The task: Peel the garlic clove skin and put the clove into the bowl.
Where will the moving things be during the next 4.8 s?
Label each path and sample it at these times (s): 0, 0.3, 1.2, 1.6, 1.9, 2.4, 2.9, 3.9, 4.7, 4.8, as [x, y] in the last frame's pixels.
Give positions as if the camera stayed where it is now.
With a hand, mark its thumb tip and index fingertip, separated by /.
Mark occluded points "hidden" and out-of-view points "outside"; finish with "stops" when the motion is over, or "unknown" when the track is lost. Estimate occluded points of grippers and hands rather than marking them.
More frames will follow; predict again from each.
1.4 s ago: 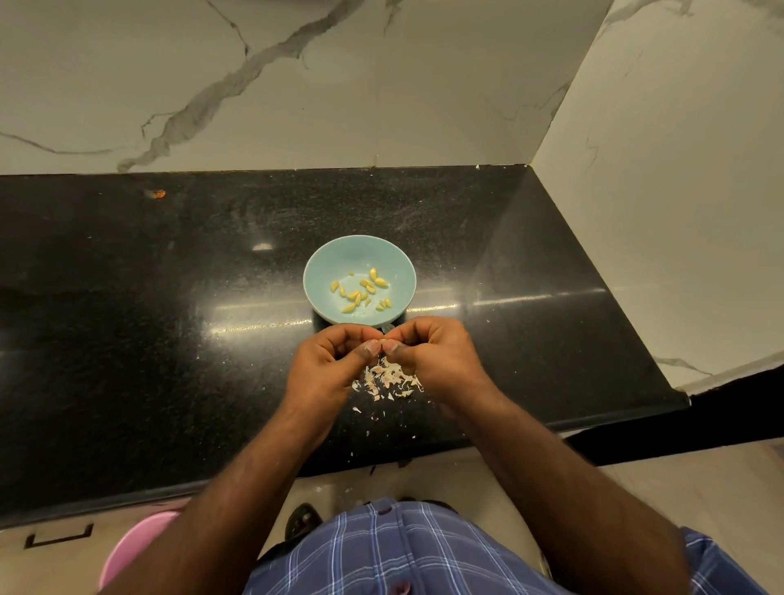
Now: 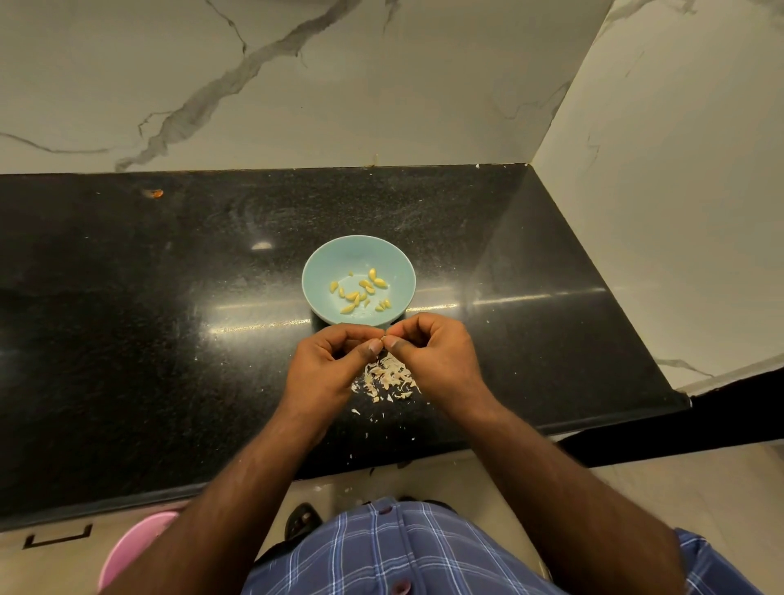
small garlic clove: [382, 342] [378, 341] [385, 345] [382, 348] [379, 345] [380, 349] [379, 347] [368, 349] [351, 300] [353, 296]
left hand: [375, 345]/[380, 334] [373, 344]/[372, 327] [378, 353]/[368, 330] [377, 354]/[368, 329] [374, 349]/[366, 330] [374, 357]/[364, 335] [371, 349]/[363, 332] [361, 352]/[351, 330] [349, 300]/[345, 297] [348, 299]/[348, 292]
right hand: [385, 340]/[387, 339] [384, 343]/[389, 333] [388, 350]/[404, 331] [391, 355]/[401, 336] [386, 351]/[400, 335] [390, 355]/[404, 338] [386, 355]/[399, 341] [404, 354]/[409, 345] [392, 356]/[389, 346] [394, 359]/[391, 349]

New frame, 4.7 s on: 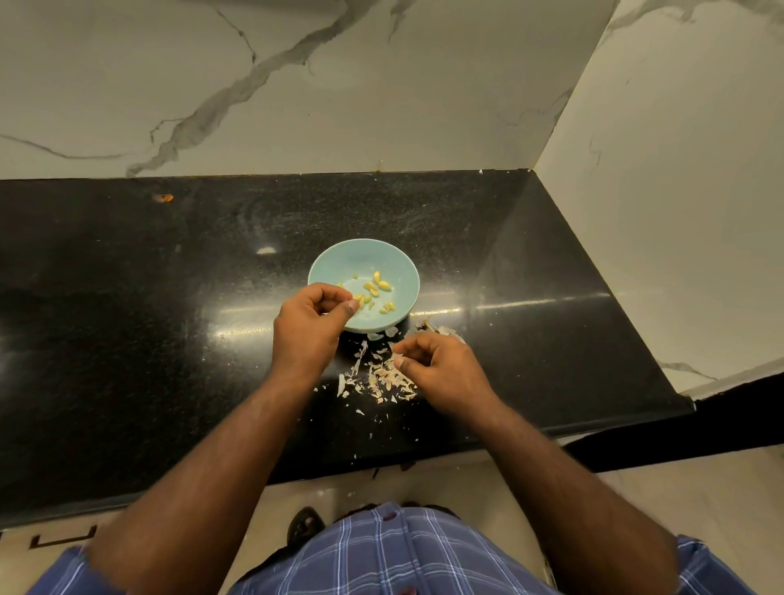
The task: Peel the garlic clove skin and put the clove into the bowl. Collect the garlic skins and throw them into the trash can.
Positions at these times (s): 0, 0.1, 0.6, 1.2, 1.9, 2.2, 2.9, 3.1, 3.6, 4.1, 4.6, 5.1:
pile of papery garlic skins: [386, 374] [386, 374] [386, 374] [388, 362] [375, 349] [387, 364] [389, 363] [386, 363] [389, 369] [384, 376] [381, 367] [386, 367]
left hand: [354, 302]/[350, 299] [353, 300]/[353, 294] [337, 305]/[342, 308] [343, 328]/[352, 320] [362, 356]/[359, 332] [356, 350]/[349, 329] [354, 336]/[350, 317] [354, 333]/[350, 313] [363, 365]/[352, 346] [305, 364]/[306, 348] [330, 346]/[331, 328] [376, 361]/[370, 338]
right hand: [396, 357]/[393, 347] [398, 360]/[395, 350] [422, 356]/[414, 348] [409, 344]/[418, 322] [388, 354]/[399, 323] [481, 360]/[497, 339] [420, 338]/[428, 313] [393, 332]/[392, 306] [413, 365]/[414, 332] [384, 440]/[368, 438] [383, 422]/[369, 418] [395, 372]/[391, 347]

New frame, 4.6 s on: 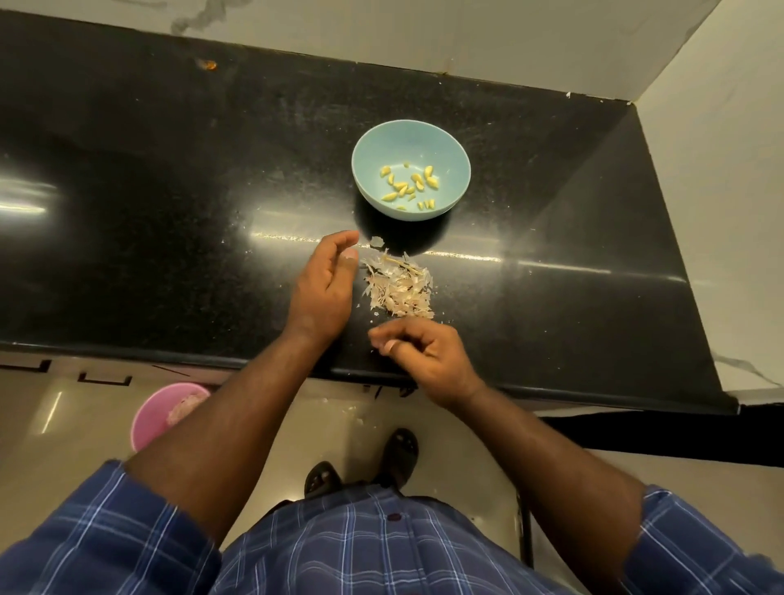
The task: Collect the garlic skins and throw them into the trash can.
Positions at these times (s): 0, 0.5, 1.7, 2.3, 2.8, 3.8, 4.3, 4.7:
pile of papery garlic skins: [398, 286] [404, 289] [374, 308] [386, 301] [354, 287] [356, 289] [351, 289] [295, 288]
left hand: [349, 253]/[354, 236] [395, 281]/[394, 257] [349, 306]/[363, 280] [348, 271]/[359, 266] [363, 258]/[390, 245] [355, 256]/[383, 246] [345, 255]/[371, 244] [292, 257]/[309, 246]
right hand: [388, 342]/[374, 335] [413, 297]/[415, 271] [386, 322]/[371, 297] [398, 297]/[384, 286] [357, 292]/[333, 273] [370, 248]/[355, 230] [373, 233]/[366, 219] [381, 257]/[393, 227]

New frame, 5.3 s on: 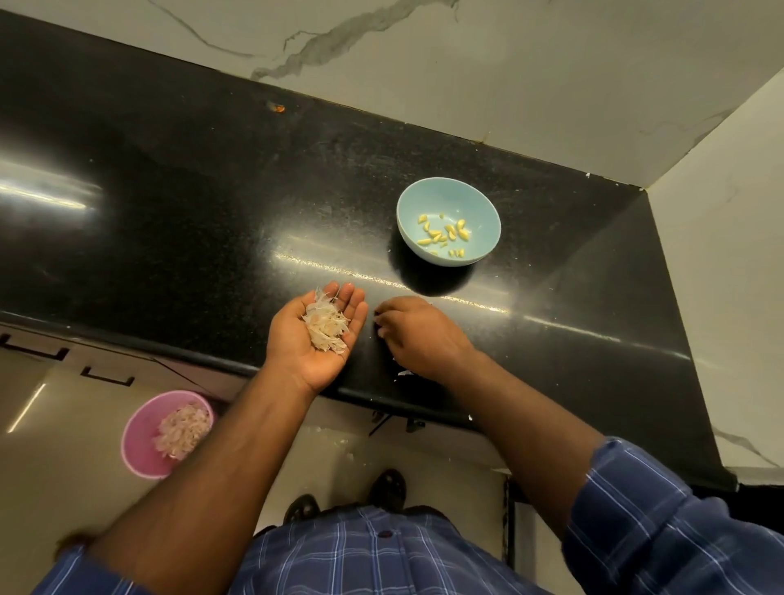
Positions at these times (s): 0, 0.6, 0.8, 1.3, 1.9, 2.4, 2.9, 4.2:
pile of papery garlic skins: [325, 323] [327, 328] [329, 332] [344, 356] [337, 399] [354, 447] [373, 435] [370, 432]
left hand: [323, 292]/[342, 283] [327, 298]/[346, 290] [329, 303]/[349, 297] [347, 325]/[367, 320] [342, 365]/[365, 366] [365, 420]/[386, 420] [378, 403]/[408, 407] [373, 394]/[397, 396]
right hand: [386, 330]/[377, 319] [425, 313]/[430, 286] [428, 303]/[428, 280] [484, 356]/[491, 331] [407, 325]/[403, 300] [382, 355]/[378, 347] [413, 338]/[401, 316] [397, 394]/[388, 359]

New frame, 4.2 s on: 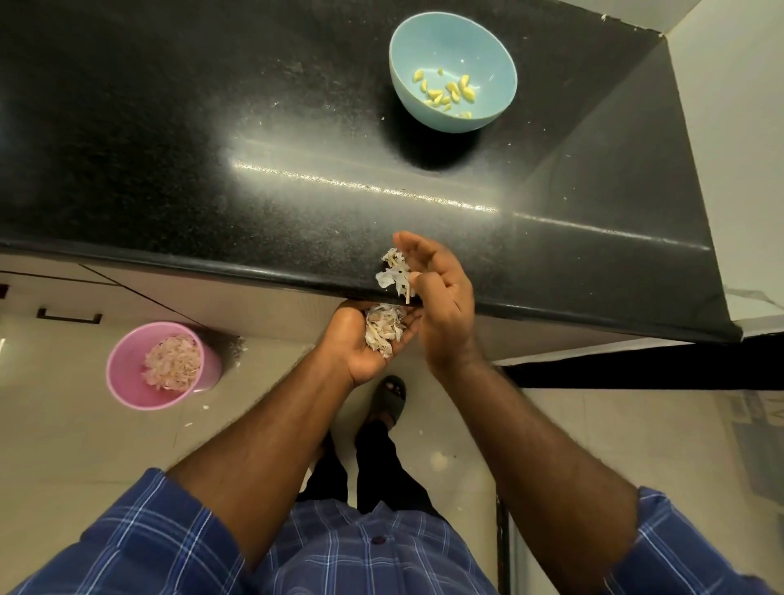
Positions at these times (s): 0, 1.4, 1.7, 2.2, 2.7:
pile of papery garlic skins: [385, 328] [378, 326] [372, 329] [336, 351] [172, 415]
left hand: [383, 289]/[410, 288] [380, 290]/[403, 284] [373, 302]/[403, 295] [322, 323]/[347, 311] [148, 388]/[162, 372]
right hand: [418, 279]/[402, 242] [404, 288]/[379, 263] [430, 306]/[414, 288] [392, 330]/[374, 313] [224, 369]/[194, 357]

